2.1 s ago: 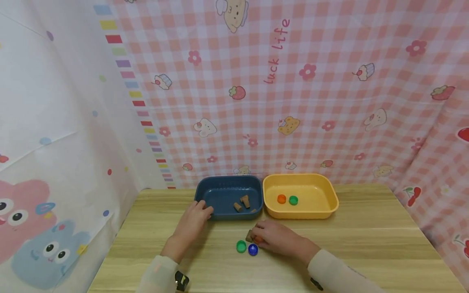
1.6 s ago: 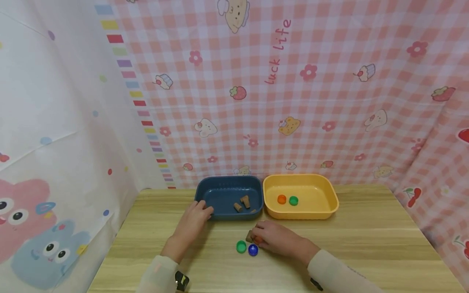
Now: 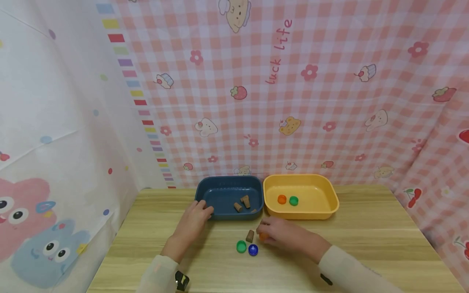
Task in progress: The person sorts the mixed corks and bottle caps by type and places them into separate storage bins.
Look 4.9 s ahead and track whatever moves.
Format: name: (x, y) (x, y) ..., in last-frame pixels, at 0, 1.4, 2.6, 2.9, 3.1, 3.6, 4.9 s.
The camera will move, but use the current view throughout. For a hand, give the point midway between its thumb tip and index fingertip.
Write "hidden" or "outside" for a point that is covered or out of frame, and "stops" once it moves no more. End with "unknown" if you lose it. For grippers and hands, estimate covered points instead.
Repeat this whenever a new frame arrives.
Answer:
orange bottle cap: (263, 236) (284, 206) (297, 197) (298, 197) (298, 197) (298, 198) (287, 207)
right hand: (258, 234) (277, 205) (290, 198) stops

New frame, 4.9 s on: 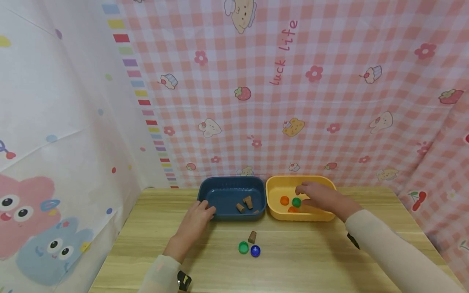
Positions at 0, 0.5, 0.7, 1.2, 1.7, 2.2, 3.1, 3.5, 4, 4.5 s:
right hand: (295, 199) (291, 203) (289, 207) (281, 219) (273, 229) (260, 238) (251, 249) stops

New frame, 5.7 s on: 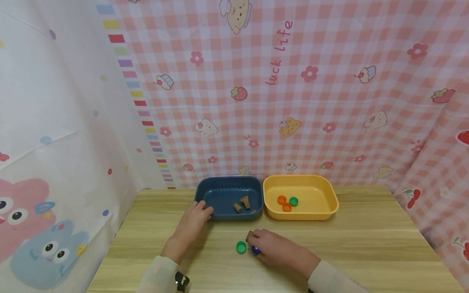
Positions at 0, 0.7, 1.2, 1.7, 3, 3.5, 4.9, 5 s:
blue bottle cap: (256, 250) (264, 242) (273, 235) (282, 225) (296, 200) (300, 197) (305, 211) (305, 211)
right hand: (250, 245) (260, 241) (267, 235) (275, 226) (289, 201) stops

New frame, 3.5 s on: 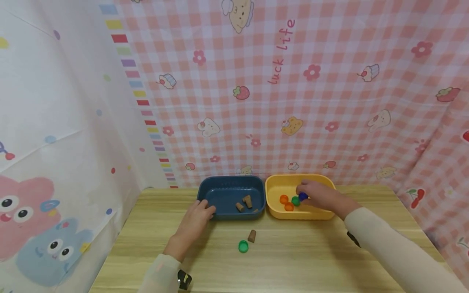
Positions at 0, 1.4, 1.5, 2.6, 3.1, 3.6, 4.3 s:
blue bottle cap: (303, 196) (308, 211) stops
right hand: (295, 198) (294, 199) (294, 199) (285, 207) (275, 221) (266, 228) (253, 233)

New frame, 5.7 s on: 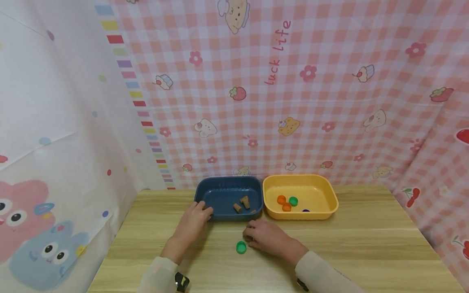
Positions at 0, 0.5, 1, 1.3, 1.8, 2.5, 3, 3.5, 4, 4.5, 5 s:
brown cork: (248, 238) (248, 238) (249, 238) (250, 239) (251, 238) (249, 221) (247, 209) (247, 204) stops
right hand: (245, 236) (246, 237) (246, 237) (247, 237) (247, 236) (245, 221) (244, 209) (242, 204) stops

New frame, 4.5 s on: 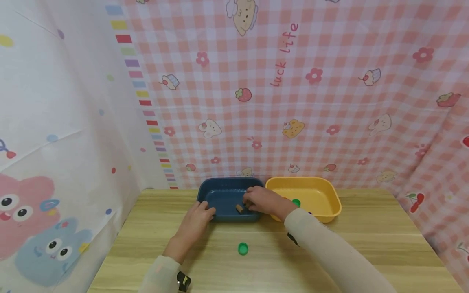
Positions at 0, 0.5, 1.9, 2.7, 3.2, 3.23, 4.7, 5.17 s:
brown cork: (249, 204) (249, 204) hidden hidden (254, 213) stops
right hand: (245, 204) (245, 204) (245, 211) (242, 229) (239, 243) (239, 244) (240, 250) (244, 249)

